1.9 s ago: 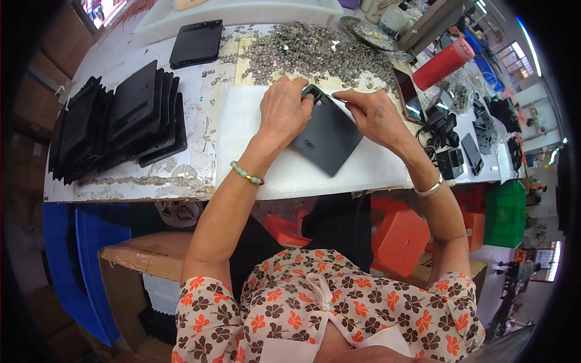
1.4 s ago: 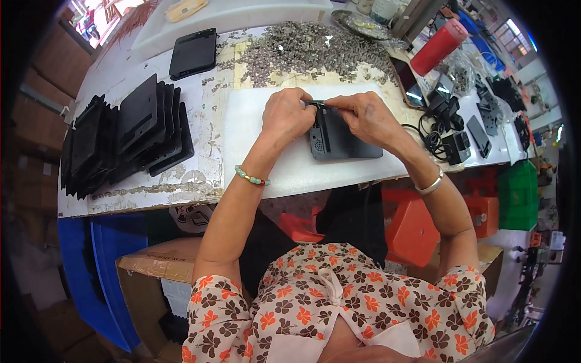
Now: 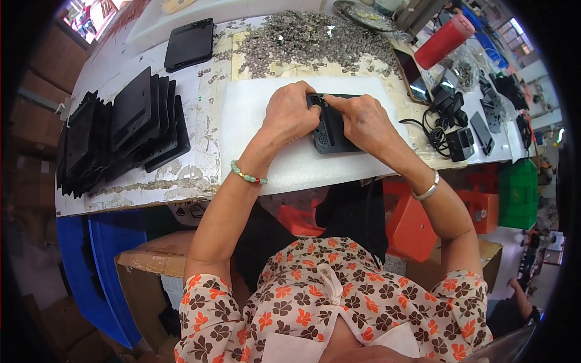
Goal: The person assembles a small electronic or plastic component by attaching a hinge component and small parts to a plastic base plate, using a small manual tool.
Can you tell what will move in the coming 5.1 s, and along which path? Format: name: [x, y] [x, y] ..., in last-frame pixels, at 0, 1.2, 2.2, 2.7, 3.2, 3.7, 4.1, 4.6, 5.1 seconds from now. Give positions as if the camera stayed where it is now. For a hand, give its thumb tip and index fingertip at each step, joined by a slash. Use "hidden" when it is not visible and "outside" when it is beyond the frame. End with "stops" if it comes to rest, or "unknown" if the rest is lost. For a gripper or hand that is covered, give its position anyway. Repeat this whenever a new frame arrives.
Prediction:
right hand: [344, 110]/[328, 102] [335, 115]/[328, 110] [343, 108]/[330, 97] [345, 106]/[325, 95] [336, 117]/[338, 118] [346, 112]/[324, 99] [343, 114]/[324, 99] [345, 119]/[333, 107] [345, 117]/[330, 104]

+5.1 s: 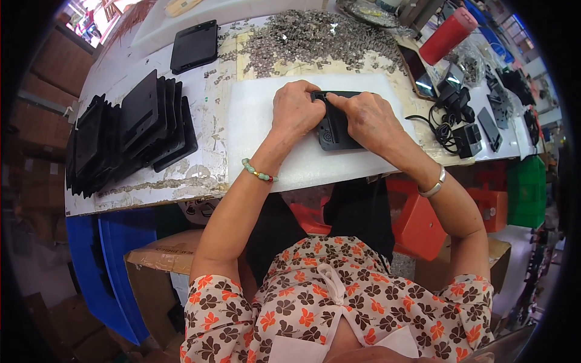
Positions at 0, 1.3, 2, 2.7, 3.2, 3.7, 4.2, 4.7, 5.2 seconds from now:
small green-handled metal tool: hidden [382, 74] [381, 82] [328, 146] [361, 112] [356, 101] [351, 90] [347, 81] [346, 89]
left hand: [315, 102]/[316, 96] [314, 98]/[320, 88] [327, 88]/[324, 79] [303, 90]/[308, 85] [311, 113]/[312, 96] [311, 113]/[310, 90] [308, 110]/[299, 95] [314, 116]/[313, 97] [317, 114]/[315, 97]
right hand: [350, 114]/[335, 101] [376, 80]/[383, 82] [382, 107]/[373, 106] [343, 160]/[347, 151] [341, 70]/[340, 86] [293, 42]/[313, 77] [285, 54]/[304, 89] [356, 33]/[360, 63] [359, 43]/[360, 71]

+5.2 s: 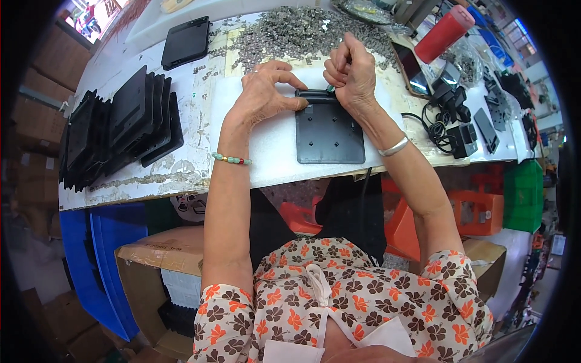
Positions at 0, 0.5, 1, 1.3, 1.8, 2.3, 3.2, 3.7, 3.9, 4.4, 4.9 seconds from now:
black plastic base plate: [330, 128] [328, 128] [330, 127] [329, 127] [329, 127] [329, 126] [329, 127] [330, 127] [328, 127] [330, 118] [334, 97]
small green-handled metal tool: [334, 83] hidden hidden hidden hidden [332, 82] [364, 91] [373, 66] [372, 65] [371, 62] hidden
right hand: [348, 36]/[348, 66] [296, 57]/[306, 83] [328, 39]/[336, 72] [320, 41]/[325, 73] [325, 43]/[327, 77] [327, 29]/[337, 60] [385, 50]/[381, 81] [353, 54]/[357, 86] [374, 52]/[374, 83] [358, 51]/[350, 72] [350, 58]/[347, 67]

